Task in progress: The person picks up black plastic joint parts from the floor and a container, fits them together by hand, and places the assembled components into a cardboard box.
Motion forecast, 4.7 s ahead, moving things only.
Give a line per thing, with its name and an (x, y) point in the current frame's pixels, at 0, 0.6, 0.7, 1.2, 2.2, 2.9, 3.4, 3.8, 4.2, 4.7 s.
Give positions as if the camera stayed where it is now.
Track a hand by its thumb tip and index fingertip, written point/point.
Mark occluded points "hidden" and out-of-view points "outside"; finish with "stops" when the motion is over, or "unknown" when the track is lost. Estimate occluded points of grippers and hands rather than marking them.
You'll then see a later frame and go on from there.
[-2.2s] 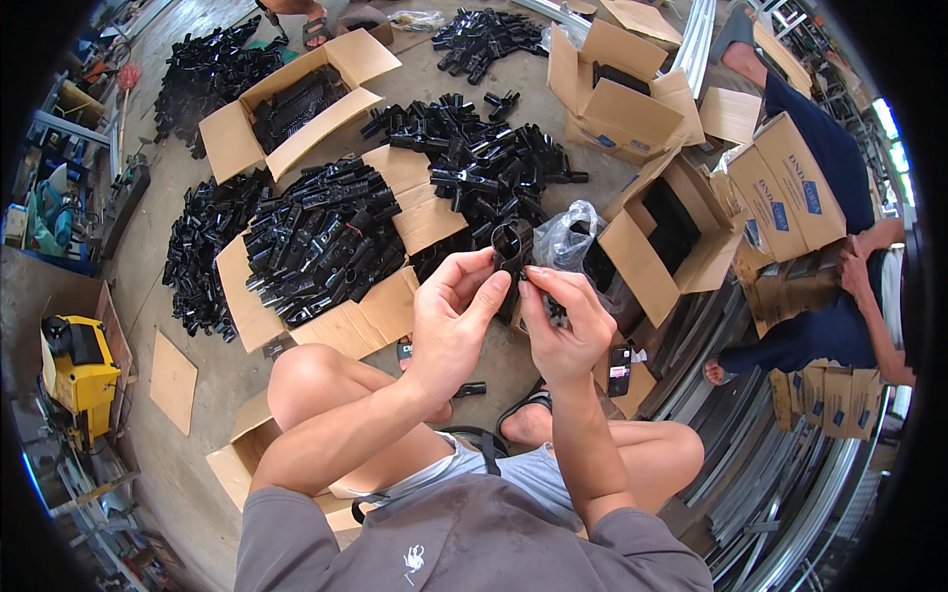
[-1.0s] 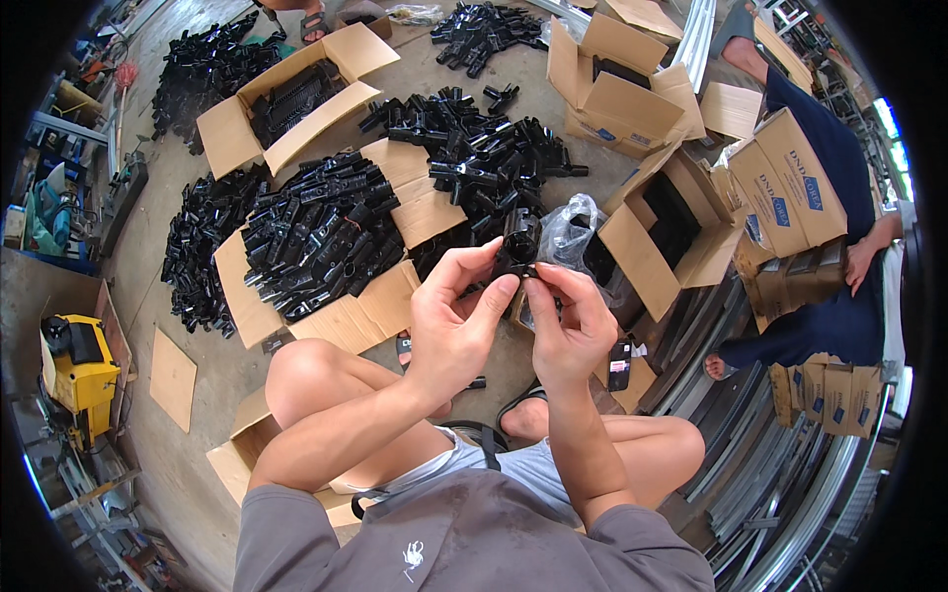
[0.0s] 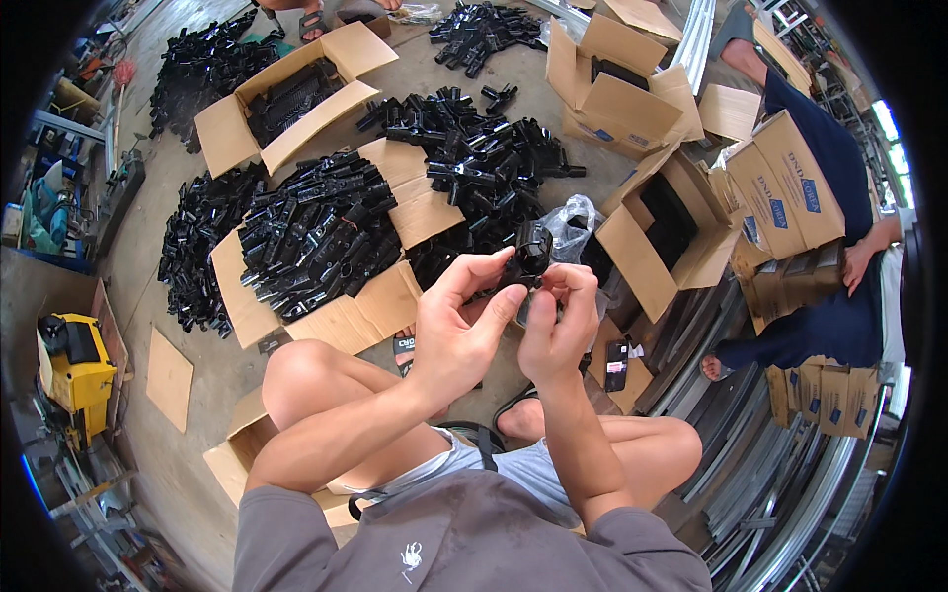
assembled black pipe joint: (530, 255) (516, 259) (513, 256) (326, 225) hidden hidden hidden hidden hidden hidden
stack of black joint halves: hidden hidden hidden hidden hidden hidden hidden (339, 88) (293, 89) (313, 101)
left hand: (519, 292)/(512, 255) (504, 275)/(510, 258) (486, 254)/(518, 251) (340, 256)/(315, 219) (223, 179)/(220, 185) (314, 110)/(299, 107) (341, 88)/(326, 93) (339, 93)/(334, 95) (293, 74)/(298, 80) (325, 110)/(302, 116)
right hand: (542, 277)/(541, 285) (610, 285)/(554, 316) (603, 280)/(559, 311) (512, 315)/(504, 340) (516, 316)/(527, 307) (510, 315)/(525, 322) stops

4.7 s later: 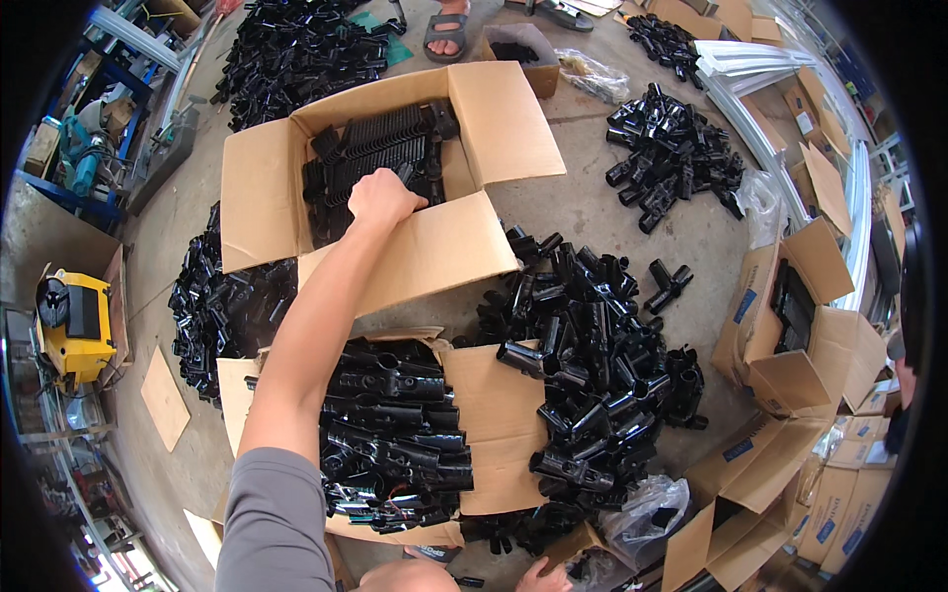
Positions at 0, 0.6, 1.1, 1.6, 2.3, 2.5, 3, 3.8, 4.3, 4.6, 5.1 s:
stack of black joint halves: (410, 181) (438, 175) (437, 171) (382, 128) (506, 580) (485, 567) stops
left hand: (424, 205)/(389, 196) (454, 199)/(417, 180) (449, 203)/(416, 181) (407, 154)/(392, 149) outside/(501, 577) (469, 579)/(490, 560) (514, 581)/(538, 557) (402, 210)/(348, 208) (411, 210)/(341, 206) (409, 215)/(356, 209) (416, 208)/(371, 196)
right hand: (544, 555)/(550, 564) (543, 555)/(550, 562) (545, 555)/(551, 563) (544, 556)/(550, 562) (586, 558)/(573, 550) (578, 565)/(569, 557) (584, 551)/(573, 551) (573, 553)/(570, 552) stops

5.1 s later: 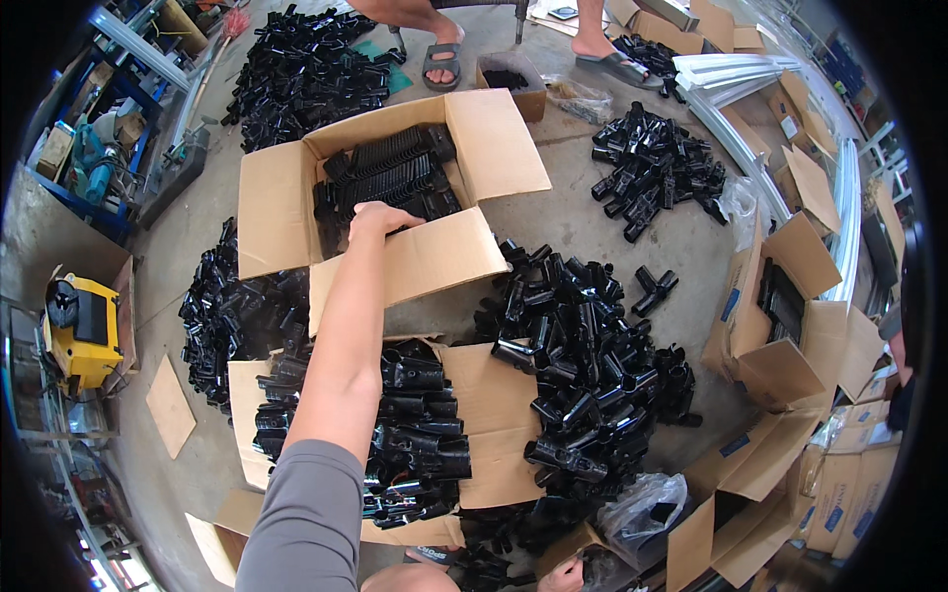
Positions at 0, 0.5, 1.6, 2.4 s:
stack of black joint halves: (397, 219) (440, 203) (488, 362) (480, 577)
left hand: (416, 226)/(375, 216) (441, 225)/(393, 212) (464, 427)/(463, 368) (489, 577)/(493, 550)
right hand: (571, 555)/(576, 550) (569, 556)/(574, 552) (572, 548)/(567, 553) (598, 570)/(583, 562)

